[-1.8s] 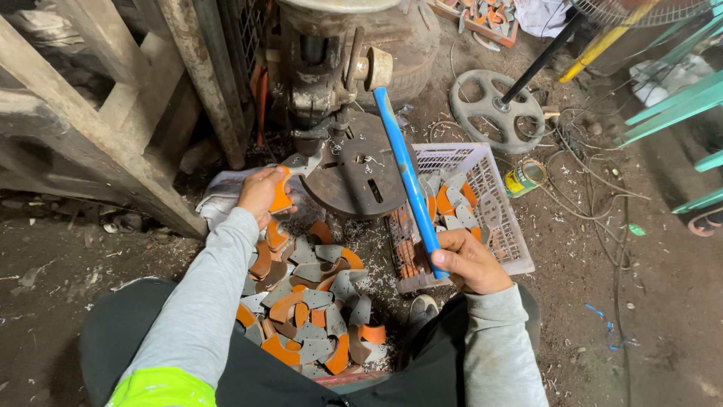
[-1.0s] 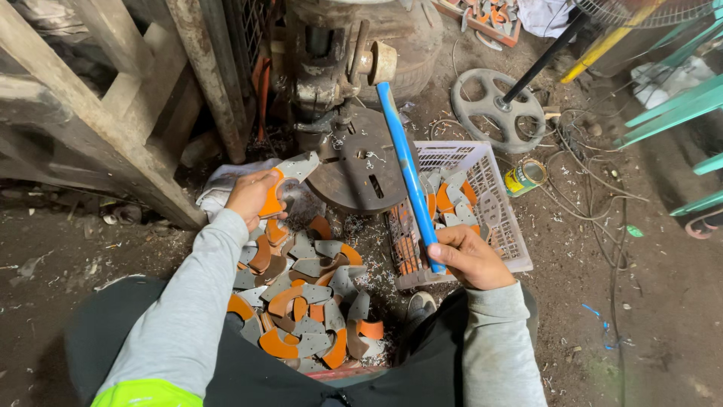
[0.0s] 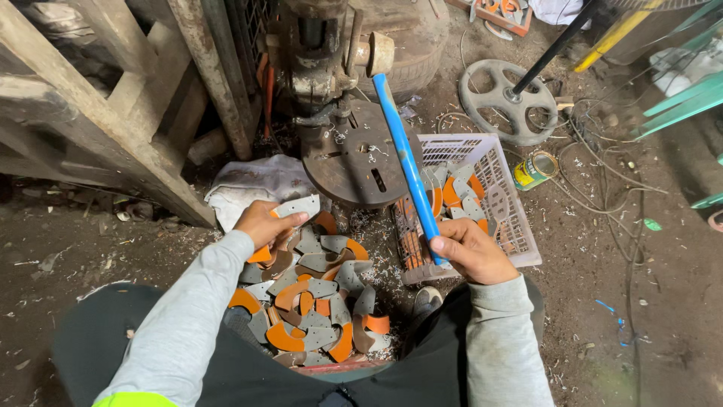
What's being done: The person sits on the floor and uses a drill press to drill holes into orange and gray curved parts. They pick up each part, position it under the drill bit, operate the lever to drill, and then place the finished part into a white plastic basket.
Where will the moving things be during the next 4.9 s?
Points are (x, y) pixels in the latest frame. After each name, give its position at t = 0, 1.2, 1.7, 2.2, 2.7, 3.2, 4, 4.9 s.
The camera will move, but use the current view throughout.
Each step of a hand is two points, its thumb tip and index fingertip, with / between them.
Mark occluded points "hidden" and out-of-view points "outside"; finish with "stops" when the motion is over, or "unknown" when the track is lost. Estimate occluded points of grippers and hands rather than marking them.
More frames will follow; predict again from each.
orange and gray curved part: (281, 219) (313, 284) (351, 291) hidden hidden hidden hidden hidden
orange and gray curved part: hidden hidden hidden hidden (276, 233) (259, 213) (318, 177) (312, 159)
left hand: (300, 213)/(289, 223) (329, 267)/(322, 277) (357, 275)/(359, 277) (341, 289)/(329, 280) (289, 251)/(275, 237) (249, 209)/(254, 208) (307, 203)/(304, 180) (299, 182)/(298, 162)

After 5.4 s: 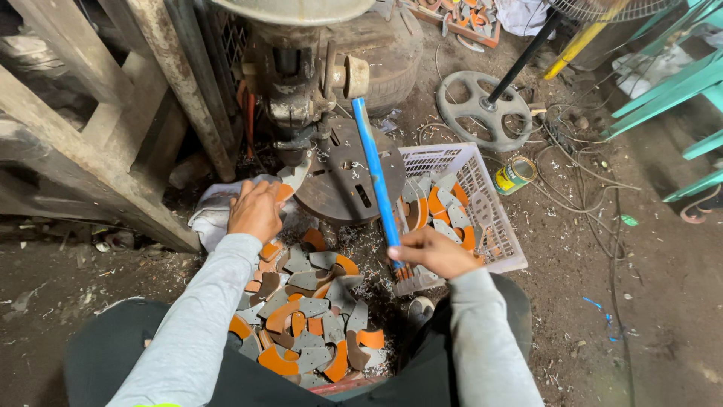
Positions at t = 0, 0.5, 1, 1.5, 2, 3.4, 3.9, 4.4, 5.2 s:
blue drill press lever: (378, 182) (376, 177) (372, 175) (372, 177) (391, 185) (379, 184) (372, 176) (370, 175) (395, 185)
orange and gray curved part: (291, 182) (290, 179) (290, 181) (288, 182) (283, 191) (280, 195) (279, 193) (278, 194) (317, 246)
left hand: (279, 205)/(277, 185) (280, 204)/(278, 185) (280, 204)/(278, 185) (279, 205)/(277, 189) (272, 219)/(270, 197) (271, 222)/(267, 200) (268, 222)/(266, 198) (269, 222)/(267, 201) (307, 244)/(320, 237)
right hand: (395, 258)/(397, 266) (387, 252)/(391, 249) (383, 251)/(390, 252) (385, 252)/(397, 257) (415, 260)/(407, 264) (392, 257)/(398, 263) (380, 249)/(395, 258) (379, 245)/(392, 251) (428, 255)/(408, 258)

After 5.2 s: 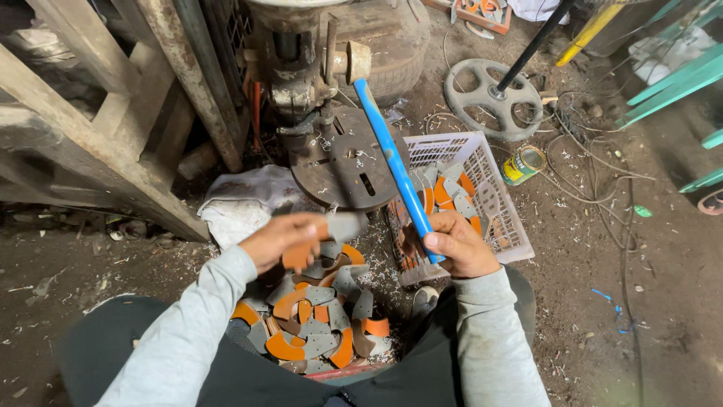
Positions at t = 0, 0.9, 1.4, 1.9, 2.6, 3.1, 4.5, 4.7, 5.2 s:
blue drill press lever: (399, 171) (396, 174) (382, 172) (395, 173) (384, 172) (393, 173) (392, 170) (391, 166) (388, 171)
orange and gray curved part: (322, 234) (284, 180) (284, 179) (277, 182) (273, 187) (272, 227) (456, 217) stops
left hand: (312, 232)/(325, 226) (267, 172)/(282, 178) (267, 173)/(281, 177) (259, 178)/(272, 183) (254, 183)/(268, 187) (279, 216)/(266, 216) (298, 308)/(285, 285) (287, 277)/(277, 275) (244, 266)/(257, 276)
right hand: (432, 241)/(412, 245) (427, 247)/(413, 252) (399, 250)/(403, 258) (418, 245)/(415, 253) (399, 248)/(400, 256) (423, 245)/(413, 251) (417, 245)/(405, 248) stops

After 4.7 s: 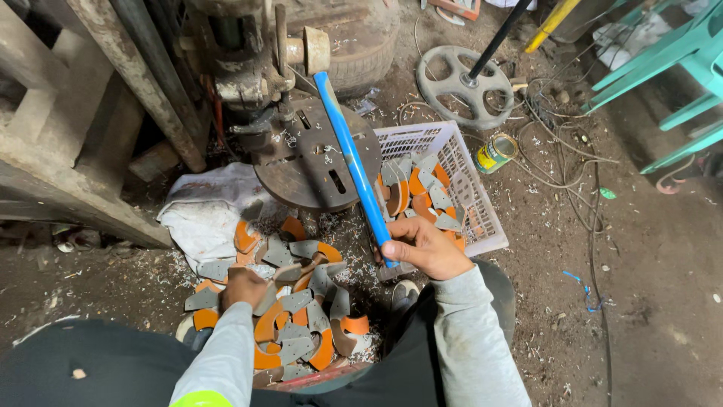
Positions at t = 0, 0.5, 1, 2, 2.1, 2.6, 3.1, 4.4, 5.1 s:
blue drill press lever: (356, 168) (354, 174) (356, 170) (359, 172) (360, 172) (357, 173) (355, 175) (340, 161) (357, 176)
brown and gray curved part: (244, 283) (243, 293) (260, 250) (266, 176) (268, 175) (267, 174) (266, 176) (265, 177) (257, 173)
left hand: (262, 283)/(252, 282) (215, 275)/(231, 284) (267, 246)/(268, 247) (259, 201)/(254, 184) (257, 200)/(252, 184) (256, 199)/(251, 184) (258, 200)/(251, 185) (255, 200)/(248, 184) (251, 194)/(242, 182)
right hand: (385, 251)/(374, 253) (382, 253)/(374, 256) (381, 249)/(372, 251) (390, 250)/(378, 253) (390, 251)/(380, 254) (376, 251)/(372, 250) (383, 251)/(371, 250) (354, 235)/(363, 231) (384, 255)/(377, 256)

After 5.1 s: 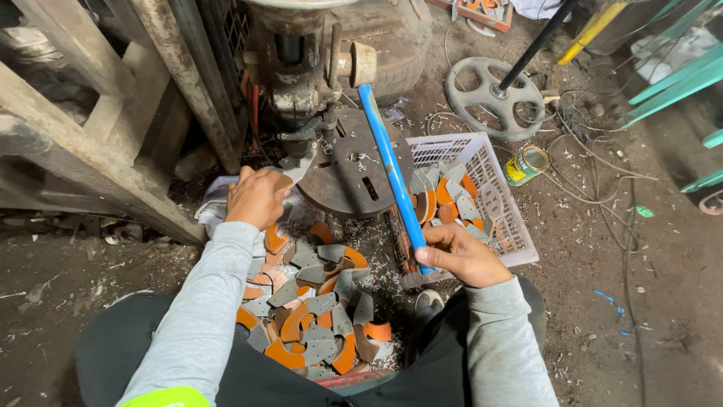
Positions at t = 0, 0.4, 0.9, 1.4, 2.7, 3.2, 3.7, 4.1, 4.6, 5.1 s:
brown and gray curved part: (294, 173) (293, 173) (291, 174) (292, 174) (280, 184) (282, 184) (281, 186) (281, 185) (280, 184) (324, 228)
left hand: (287, 193)/(280, 181) (284, 194)/(278, 180) (284, 194)/(278, 179) (285, 194)/(278, 183) (272, 207)/(266, 186) (272, 209)/(266, 189) (271, 209)/(265, 189) (271, 209)/(266, 188) (274, 214)/(272, 193) (318, 228)/(324, 235)
right hand: (420, 257)/(412, 258) (421, 258)/(411, 256) (402, 251)/(407, 257) (415, 254)/(415, 262) (422, 255)/(413, 257) (415, 256)/(408, 258) (430, 255)/(421, 261) (409, 251)/(407, 256) (414, 257)/(416, 264) (427, 259)/(419, 261)

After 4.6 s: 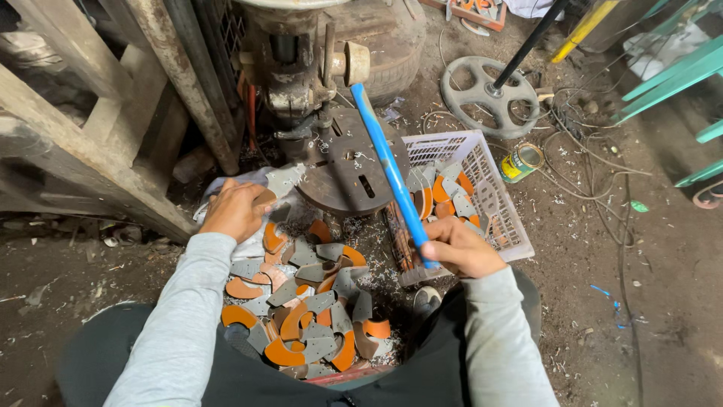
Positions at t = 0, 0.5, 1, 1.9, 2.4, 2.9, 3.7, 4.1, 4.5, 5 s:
brown and gray curved part: (279, 184) (322, 227) (290, 186) (281, 184) (283, 182) (276, 192) (270, 227) (280, 234) (315, 267) (332, 263)
left hand: (272, 214)/(271, 193) (316, 226)/(322, 234) (280, 180)/(287, 184) (271, 173)/(278, 179) (275, 173)/(283, 177) (266, 189)/(273, 189) (272, 220)/(271, 214) (275, 204)/(286, 233) (326, 255)/(336, 243) (342, 270)/(338, 229)
right hand: (410, 253)/(412, 261) (423, 255)/(416, 258) (421, 256)/(409, 257) (435, 254)/(426, 261) (419, 255)/(411, 258) (434, 252)/(421, 254) (439, 248)/(432, 261) (426, 251)/(416, 257) stops

